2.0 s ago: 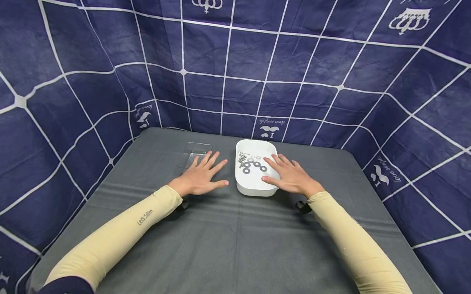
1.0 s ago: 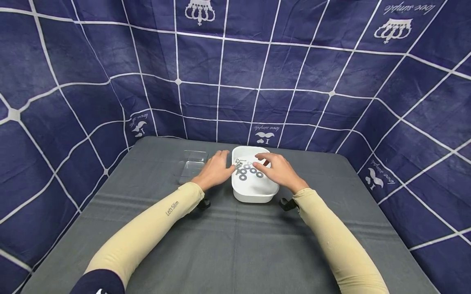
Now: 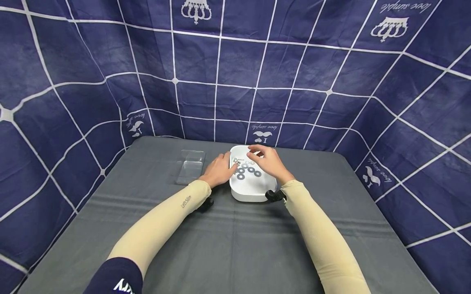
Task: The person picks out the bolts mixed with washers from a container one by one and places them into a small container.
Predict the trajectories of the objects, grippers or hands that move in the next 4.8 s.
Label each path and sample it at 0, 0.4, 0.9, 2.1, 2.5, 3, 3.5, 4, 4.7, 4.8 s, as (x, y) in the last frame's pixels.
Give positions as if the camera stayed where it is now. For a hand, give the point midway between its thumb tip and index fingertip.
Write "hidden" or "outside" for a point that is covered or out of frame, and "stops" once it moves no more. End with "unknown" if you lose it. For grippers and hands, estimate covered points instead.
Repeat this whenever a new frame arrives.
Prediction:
right hand: (245, 151) (245, 148) (244, 148) (241, 160) (239, 162) stops

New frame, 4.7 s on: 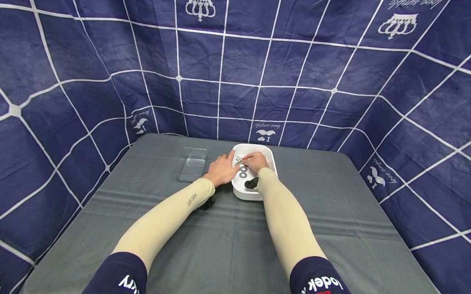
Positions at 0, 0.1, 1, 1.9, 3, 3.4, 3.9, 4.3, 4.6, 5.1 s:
short silver bolt: hidden hidden (240, 160) (242, 157) (246, 147) (244, 142) (236, 141) (229, 140) (223, 140) (214, 141)
left hand: (233, 158) (233, 158) (233, 158) (233, 158) (233, 159) (227, 154) (212, 149) (200, 149) (191, 150) (181, 152)
right hand: (240, 162) (240, 162) (241, 163) (246, 161) (248, 149) (245, 145) (237, 143) (230, 143) (224, 143) (216, 143)

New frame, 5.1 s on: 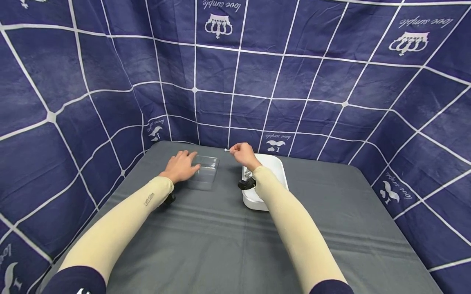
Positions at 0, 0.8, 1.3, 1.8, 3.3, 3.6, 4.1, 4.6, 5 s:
short silver bolt: (227, 150) (218, 151) (216, 152) (212, 153) (207, 179) stops
right hand: (227, 152) (219, 153) (217, 154) (213, 156) (208, 160) (211, 160) (214, 158) (222, 156) (230, 156)

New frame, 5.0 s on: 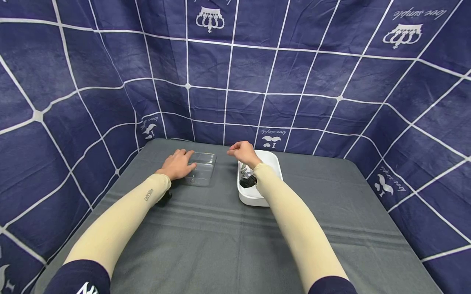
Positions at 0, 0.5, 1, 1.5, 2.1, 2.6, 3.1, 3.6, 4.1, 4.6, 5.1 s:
left hand: (190, 158) (200, 155) (210, 154) (224, 155) (232, 159) (238, 160) stops
right hand: (225, 153) (237, 155) (243, 156) (250, 157) (254, 159) (254, 160) (254, 160) (253, 162) (252, 163) stops

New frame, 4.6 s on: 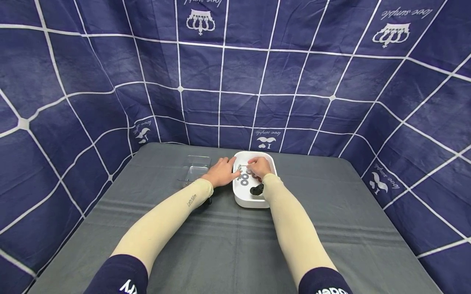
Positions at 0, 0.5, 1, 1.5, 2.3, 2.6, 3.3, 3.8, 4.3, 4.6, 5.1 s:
long thin silver bolt: (244, 166) (244, 166) (244, 166) (244, 166) (245, 165) (245, 165) (244, 162) (245, 160) (242, 157) (239, 154) (232, 151)
left hand: (235, 165) (235, 165) (235, 165) (235, 165) (235, 166) (235, 165) (235, 165) (235, 165) (232, 163) (228, 159) (216, 156)
right hand: (245, 167) (245, 167) (245, 168) (245, 168) (251, 170) (251, 169) (249, 166) (248, 161) (246, 159) (241, 154) (235, 152)

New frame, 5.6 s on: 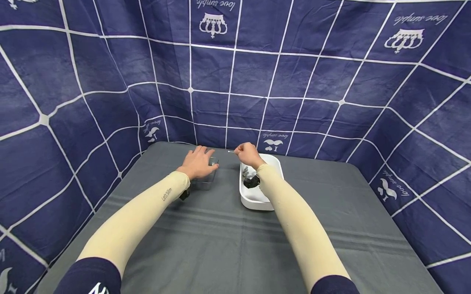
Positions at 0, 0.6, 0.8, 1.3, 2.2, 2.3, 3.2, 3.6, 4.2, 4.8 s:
long thin silver bolt: (231, 152) (223, 152) (220, 153) (216, 153) (213, 155) (212, 155) (208, 157) (206, 157) (204, 173) (204, 173)
left hand: (212, 158) (203, 159) (199, 159) (193, 160) stops
right hand: (233, 153) (225, 154) (223, 154) (219, 154) (215, 156) (214, 156) (209, 160) (207, 161) (207, 161) (216, 160)

